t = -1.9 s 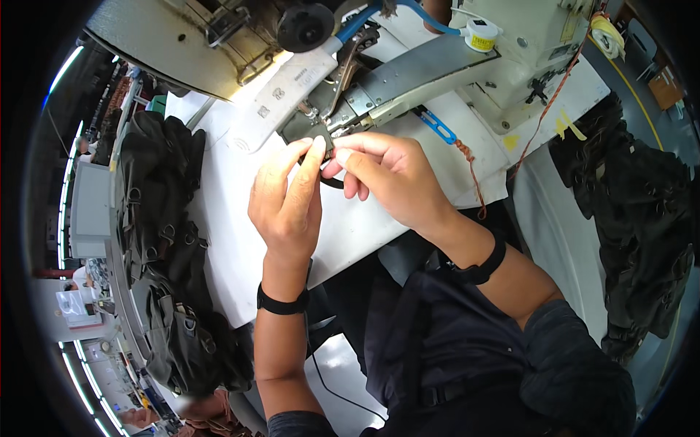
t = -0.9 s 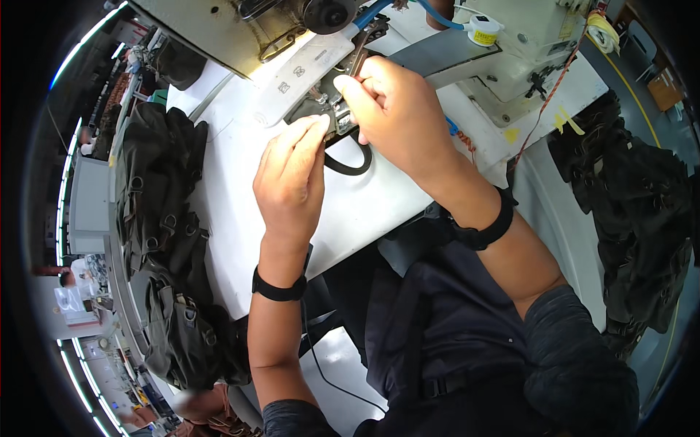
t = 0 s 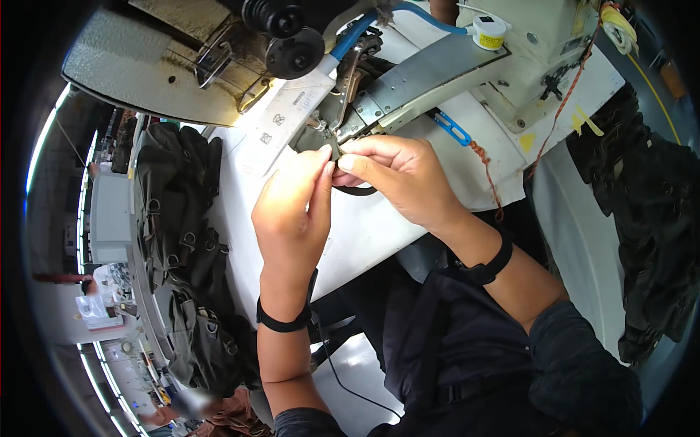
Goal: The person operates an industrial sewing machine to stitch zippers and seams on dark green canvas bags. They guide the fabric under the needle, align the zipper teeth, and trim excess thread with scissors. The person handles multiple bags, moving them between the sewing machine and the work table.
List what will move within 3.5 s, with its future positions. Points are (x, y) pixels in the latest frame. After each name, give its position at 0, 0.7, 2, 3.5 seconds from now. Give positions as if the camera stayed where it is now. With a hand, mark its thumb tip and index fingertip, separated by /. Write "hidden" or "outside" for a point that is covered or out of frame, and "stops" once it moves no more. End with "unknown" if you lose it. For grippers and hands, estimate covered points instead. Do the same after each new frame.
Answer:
dark green canvas bag with zipper: (317, 141) (317, 128) (321, 139) (337, 151)
left hand: (329, 169)/(325, 151) (319, 153)/(308, 143) (332, 171)/(336, 156) (325, 164)/(330, 151)
right hand: (347, 160)/(336, 160) (346, 163)/(345, 169) (346, 166)/(342, 172) (348, 145)/(339, 159)

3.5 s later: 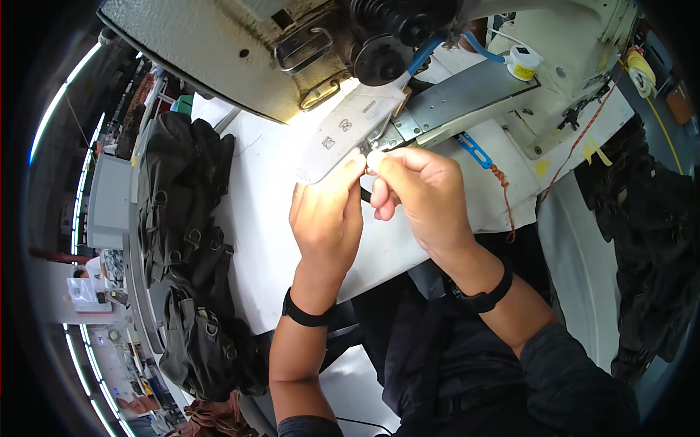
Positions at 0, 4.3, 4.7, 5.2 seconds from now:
dark green canvas bag with zipper: (365, 164) (337, 146) (283, 162) (287, 184)
left hand: (350, 176)/(359, 163) (316, 150)/(324, 113) (318, 201)/(339, 165) (290, 242)/(285, 192)
right hand: (379, 159)/(368, 172) (405, 136)/(389, 133) (385, 124)/(379, 137) (406, 167)/(400, 160)

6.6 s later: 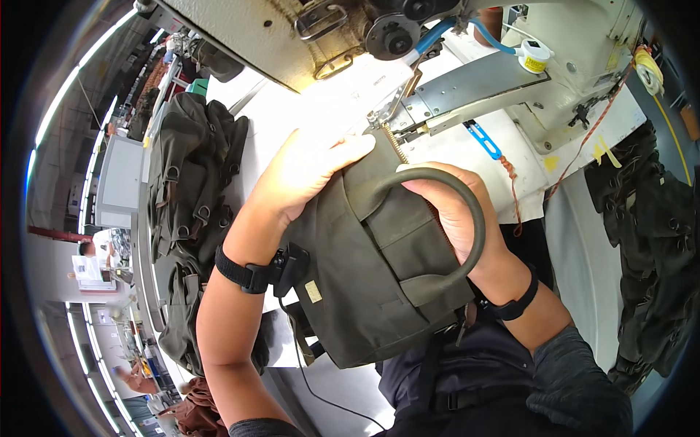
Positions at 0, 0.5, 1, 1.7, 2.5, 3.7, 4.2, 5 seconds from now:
dark green canvas bag with zipper: (372, 260) (370, 249) (358, 240) (362, 231) (369, 252) (374, 248) (361, 220) (346, 188)
left hand: (367, 144)/(366, 131) (368, 132)/(372, 118) (372, 117)/(388, 73) (362, 89)/(367, 85) (422, 282)/(433, 270) (342, 260)/(341, 233) (455, 303)/(412, 227) (428, 246)/(396, 185)
right hand: (406, 180)/(395, 177) (427, 187)/(412, 201) (405, 184)/(404, 195) (413, 161)/(410, 168) (442, 240)/(439, 262) (425, 265)/(434, 286) (440, 270)/(450, 304) (421, 225)/(429, 255)

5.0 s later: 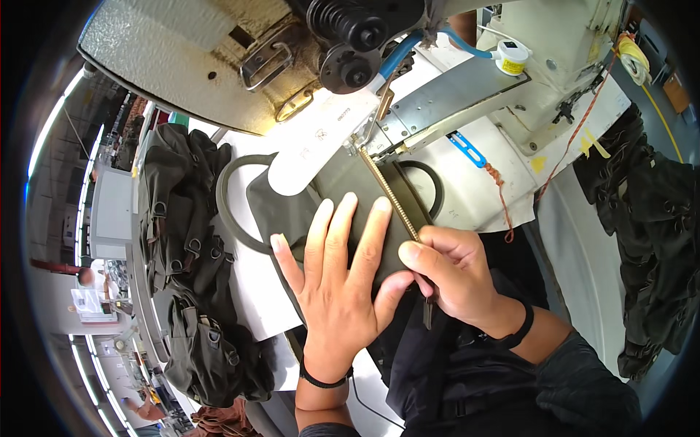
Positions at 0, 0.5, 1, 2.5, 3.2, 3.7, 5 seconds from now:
dark green canvas bag with zipper: (328, 219) (316, 214) (304, 198) (292, 200) (298, 201) (314, 220) (378, 267)
left hand: (416, 269)/(379, 210) (398, 240)/(364, 184) (373, 202)/(341, 161) (338, 171)/(341, 158) (341, 163)/(340, 154) (325, 270)/(313, 246) (348, 169)/(316, 178)
right hand: (407, 249)/(418, 277) (390, 217)/(405, 250) (371, 177)/(383, 210) (379, 171)/(398, 191) (374, 168)/(397, 185) (393, 178)/(381, 164) (407, 194)/(386, 185)

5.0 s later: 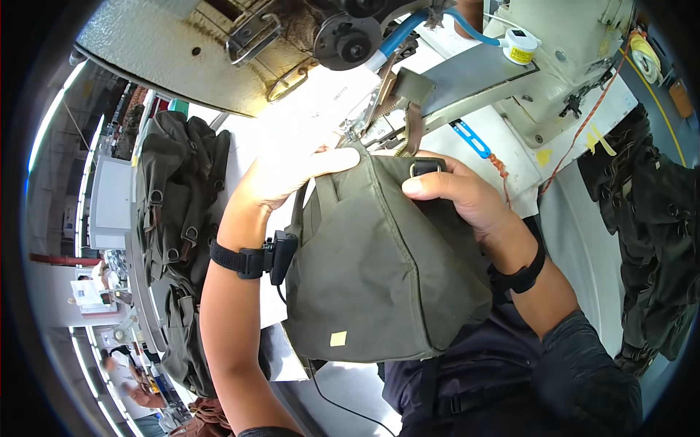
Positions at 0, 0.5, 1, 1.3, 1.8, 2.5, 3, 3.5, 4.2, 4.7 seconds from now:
dark green canvas bag with zipper: (377, 257) (378, 251) (385, 238) (375, 238) (386, 238) (381, 229) (386, 225) (359, 229) (318, 201) (322, 197)
left hand: (349, 155)/(316, 163) (354, 155)/(358, 102) (347, 151)/(351, 99) (345, 144)/(350, 91) (360, 161)/(357, 98) (371, 160)/(373, 85) (369, 163)/(370, 96) (344, 142)/(342, 110) (326, 262)/(322, 190) (374, 230)/(352, 159)
right hand: (409, 181)/(388, 171) (405, 169)/(393, 168) (408, 159)/(421, 149) (406, 155)/(422, 111) (394, 148)/(368, 125) (402, 126)/(399, 124) (397, 121)/(392, 119) (403, 164)/(432, 140) (363, 204)/(355, 182) (385, 204)/(393, 222)

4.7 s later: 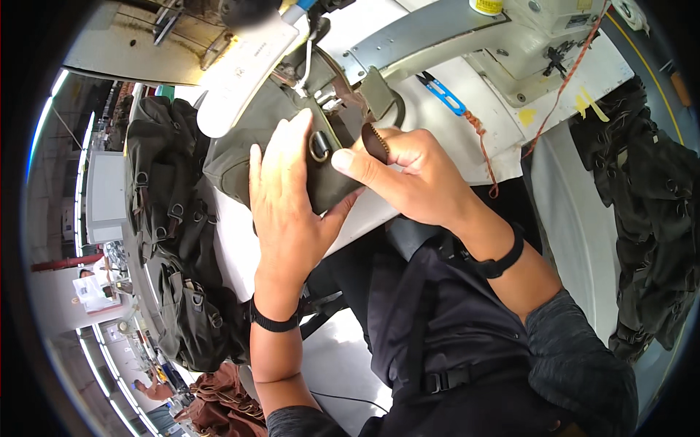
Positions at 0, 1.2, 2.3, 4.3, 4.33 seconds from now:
dark green canvas bag with zipper: (284, 158) (276, 157) (265, 148) (271, 151) (271, 151)
left hand: (344, 191)/(312, 119) (347, 190)/(314, 120) (313, 122)/(306, 124) (335, 183)/(316, 141) (341, 189)/(318, 140)
right hand: (342, 160)/(355, 180) (346, 143)/(331, 143) (342, 129)/(338, 137) (335, 138)/(325, 147) (337, 138)/(326, 147)

